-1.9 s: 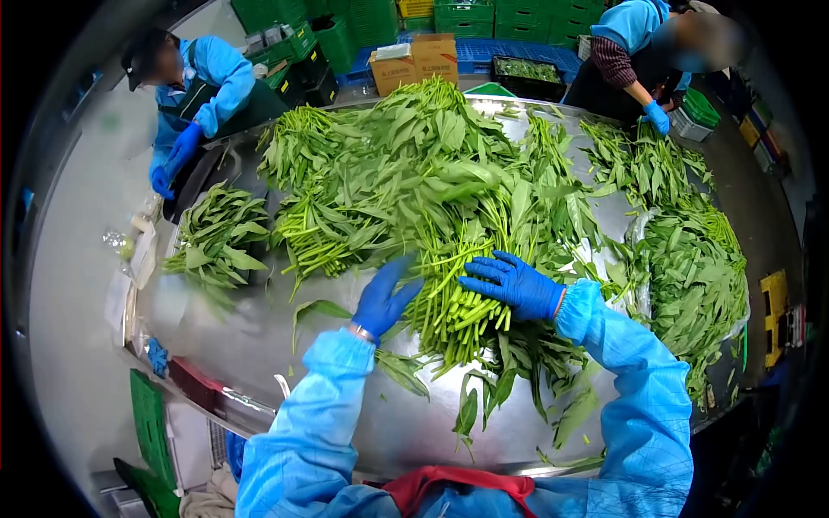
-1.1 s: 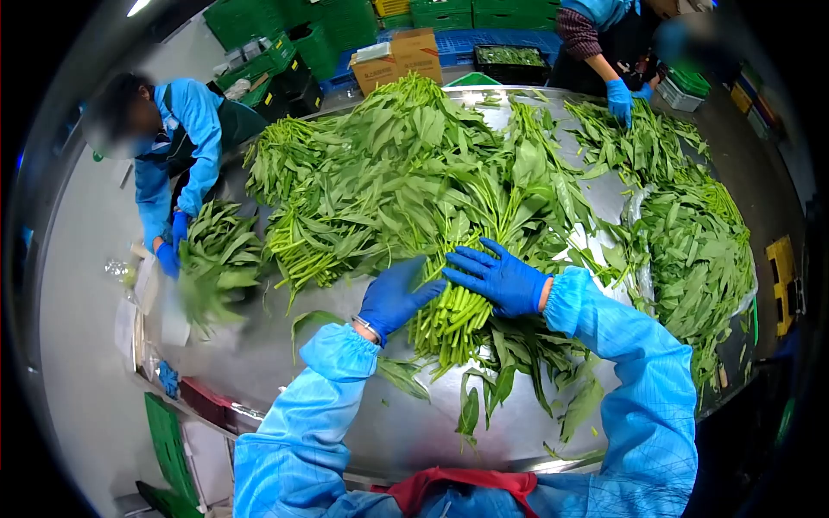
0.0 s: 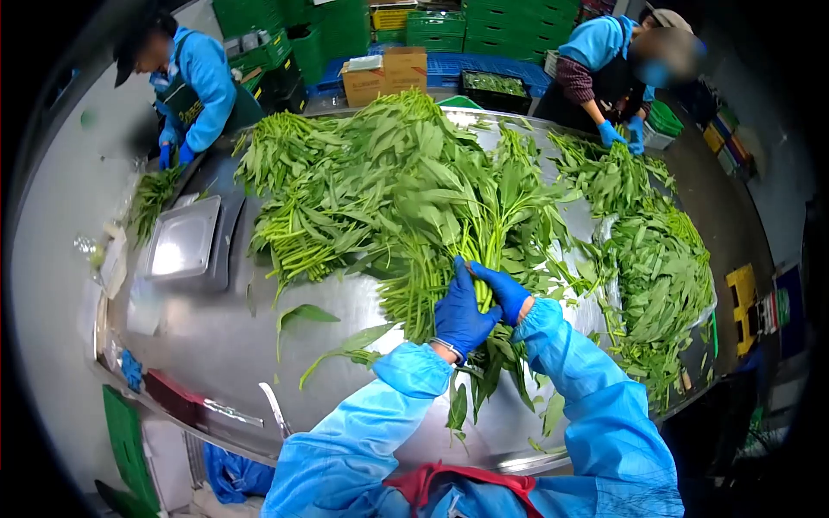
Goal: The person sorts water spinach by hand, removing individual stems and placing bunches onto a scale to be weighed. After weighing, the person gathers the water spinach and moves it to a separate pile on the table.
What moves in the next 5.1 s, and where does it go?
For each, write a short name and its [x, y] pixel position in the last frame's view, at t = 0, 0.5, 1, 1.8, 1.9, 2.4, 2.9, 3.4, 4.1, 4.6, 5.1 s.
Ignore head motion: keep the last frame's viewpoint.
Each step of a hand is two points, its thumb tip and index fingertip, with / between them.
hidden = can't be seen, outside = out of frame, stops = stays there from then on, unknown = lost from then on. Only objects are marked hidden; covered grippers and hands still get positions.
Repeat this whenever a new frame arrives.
bunch of water spinach: [482, 220] [470, 229] [478, 229] [418, 235] [394, 248] [327, 324] [311, 345] [351, 370] [315, 382] [287, 374] [222, 211]
left hand: [501, 309]/[455, 258] [457, 304]/[457, 290] [448, 297]/[449, 283] [457, 335]/[455, 308] [436, 350]/[432, 324] [348, 380]/[372, 371] [329, 415]/[349, 394] [295, 394]/[291, 371] [250, 379]/[247, 365] [188, 367]/[191, 357] [115, 243]/[117, 227]
right hand: [471, 264]/[456, 267] [462, 269]/[457, 274] [494, 258]/[488, 259] [433, 351]/[443, 297] [413, 365]/[438, 305] [352, 387]/[360, 348] [315, 449]/[318, 403] [362, 357]/[340, 350] [332, 339]/[321, 337] [323, 356]/[319, 354] [294, 381]/[293, 385]

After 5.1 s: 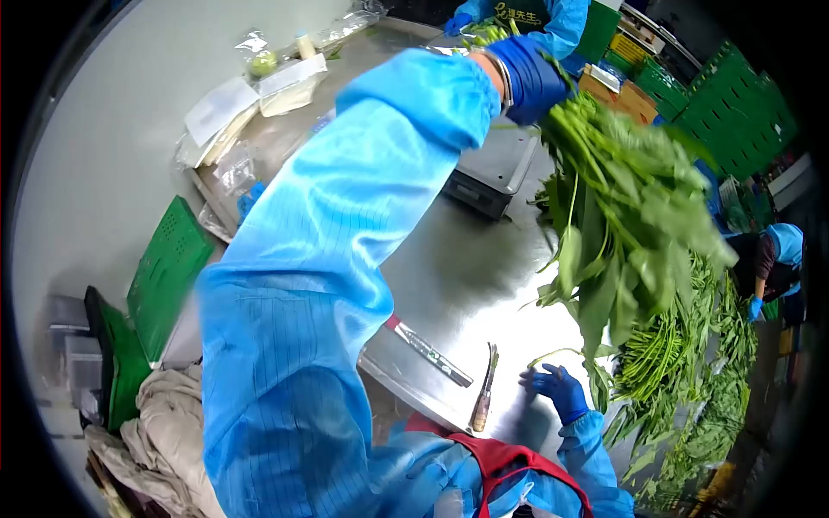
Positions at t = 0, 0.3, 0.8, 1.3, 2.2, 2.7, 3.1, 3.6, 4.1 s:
bunch of water spinach: [615, 181] [542, 147] [498, 141] [487, 142] [472, 134] stops
bunch of water spinach: hidden hidden hidden hidden hidden hidden [454, 113] [562, 145] [506, 304]
left hand: [535, 98]/[561, 90] [462, 94]/[484, 84] [440, 105]/[450, 97] [418, 109]/[437, 80] [352, 318]/[352, 305] [365, 319]/[363, 302] [355, 283]/[355, 264] [374, 270]/[375, 252] [479, 287]/[485, 259]
right hand: [562, 367]/[543, 366] [562, 364]/[545, 364] [556, 358]/[544, 358] [544, 369]/[537, 365] [441, 121]/[445, 120] [440, 134]/[450, 127] [445, 102]/[446, 97] [582, 96]/[575, 92] [498, 285]/[491, 276]

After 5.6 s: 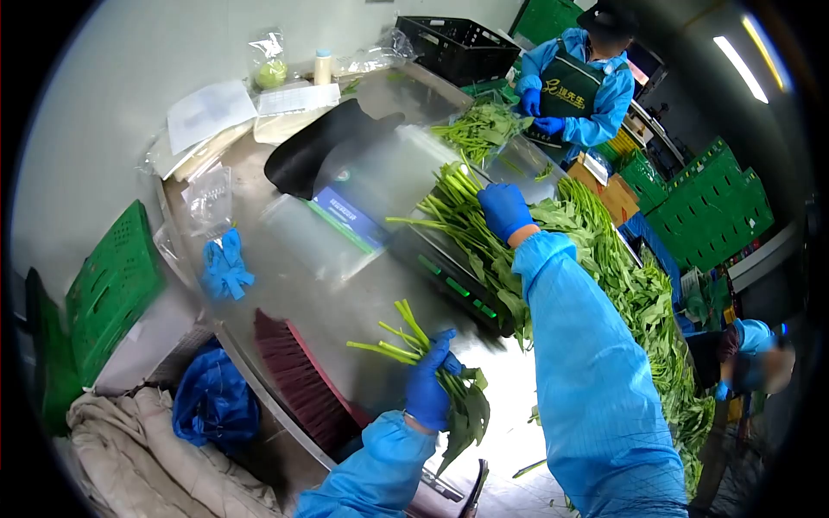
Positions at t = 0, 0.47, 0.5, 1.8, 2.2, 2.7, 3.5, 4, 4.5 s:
bunch of water spinach: [447, 376] [472, 293] [473, 281] [488, 273] [481, 279] [511, 347] [596, 502] [601, 513] [600, 500]
left hand: [443, 344]/[452, 334] [477, 262]/[479, 255] [482, 249]/[483, 243] [488, 233]/[489, 236] [483, 231]/[485, 233] [523, 274]/[522, 288] [609, 489]/[607, 481] [608, 491]/[608, 481] [615, 484]/[620, 477]
right hand: [489, 205]/[486, 203] [488, 203]/[489, 201] [488, 202]/[489, 201] [520, 155]/[517, 154] [666, 297]/[663, 294] [606, 501]/[605, 497] [643, 464]/[641, 453] [643, 455]/[643, 449] [605, 473]/[605, 469]

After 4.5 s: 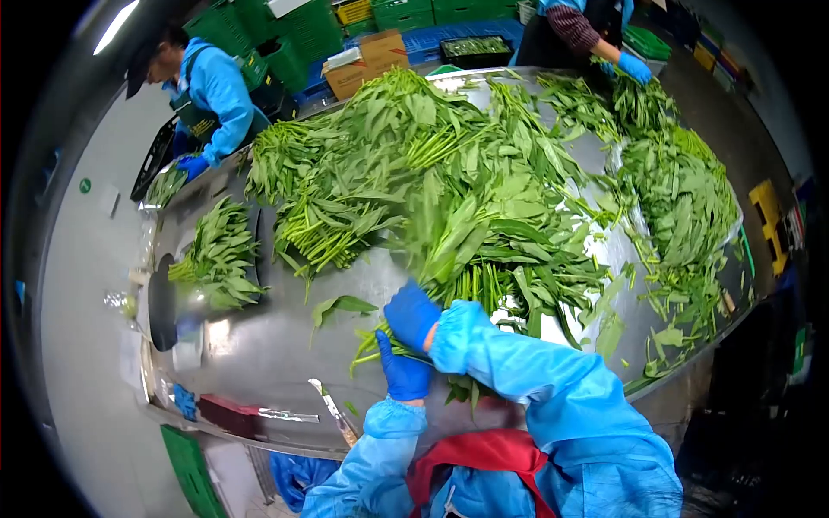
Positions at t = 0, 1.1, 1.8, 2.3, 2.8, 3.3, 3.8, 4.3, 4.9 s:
bunch of water spinach: [421, 350] [389, 327] [468, 342] [483, 318] [464, 322] [464, 325] [452, 338] [444, 336] [435, 343]
left hand: [379, 333]/[401, 313] [319, 339]/[332, 327] [429, 308]/[437, 306] [426, 301]/[449, 279] [370, 354]/[388, 329] [367, 351]/[385, 328] [368, 342]/[386, 321] [368, 343]/[382, 322] [355, 353]/[371, 331]
right hand: [396, 318]/[396, 312] [512, 290]/[512, 276] [459, 255]/[452, 241] [446, 278]/[448, 270] [373, 372]/[368, 332] [366, 365]/[377, 326] [530, 288]/[525, 298] [541, 276]/[535, 280] [506, 314]/[501, 312]

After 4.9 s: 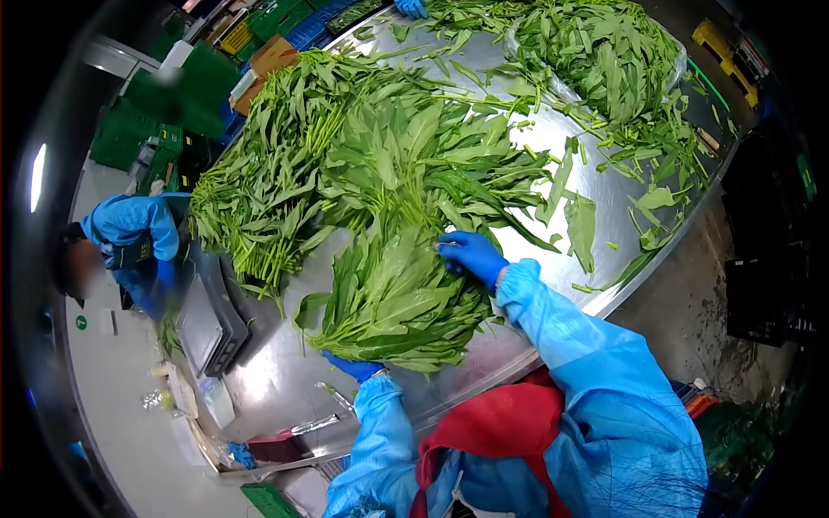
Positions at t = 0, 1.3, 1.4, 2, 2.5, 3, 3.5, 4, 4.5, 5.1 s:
bunch of water spinach: [395, 304] [299, 346] [289, 357] [338, 373] [330, 372] [277, 396] [320, 326] [154, 314] [198, 324] [198, 350]
left hand: [323, 345]/[331, 318] [280, 358]/[267, 339] [258, 371]/[247, 346] [293, 387]/[293, 354] [279, 388]/[279, 352] [233, 425]/[231, 406] [229, 373]/[248, 356] [266, 413]/[265, 399] [275, 425]/[273, 413] [274, 422]/[271, 411]
right hand: [438, 248]/[438, 247] [319, 381]/[245, 333] [285, 401]/[227, 339] [268, 374]/[266, 375] [291, 366]/[282, 326] [292, 440]/[273, 412] [286, 339]/[290, 327] [162, 328]/[151, 315] [197, 341]/[179, 325] [196, 339]/[191, 337]

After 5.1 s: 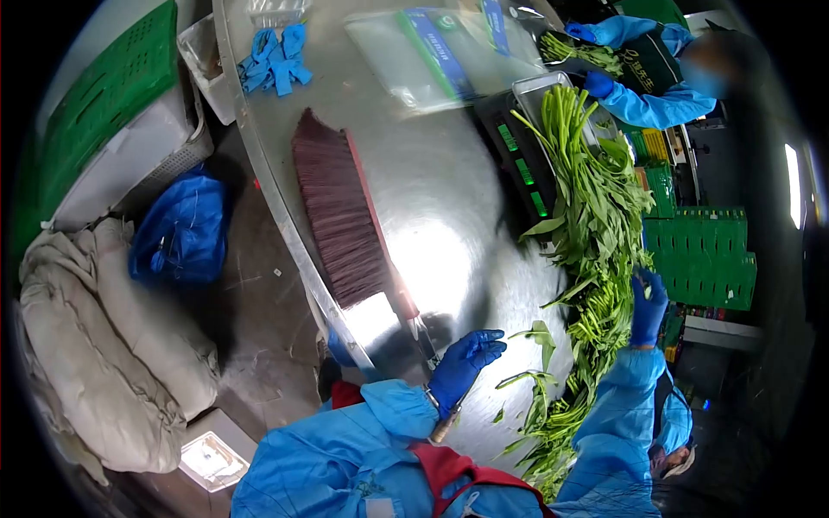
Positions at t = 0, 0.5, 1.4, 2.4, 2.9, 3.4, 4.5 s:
few water spinach stems: hidden hidden [601, 161] [720, 280] [683, 270] [649, 219] [679, 182]
left hand: [494, 351]/[501, 337] [510, 370]/[521, 359] [531, 249]/[534, 239] [598, 214]/[608, 198] [591, 336]/[594, 323] [582, 340]/[583, 325] [580, 284]/[580, 271]
right hand: [634, 280]/[638, 270] [606, 334]/[605, 334] [588, 156]/[592, 158] [716, 272]/[720, 259] [676, 266]/[682, 251] [641, 205]/[653, 194] [678, 172]/[675, 170]

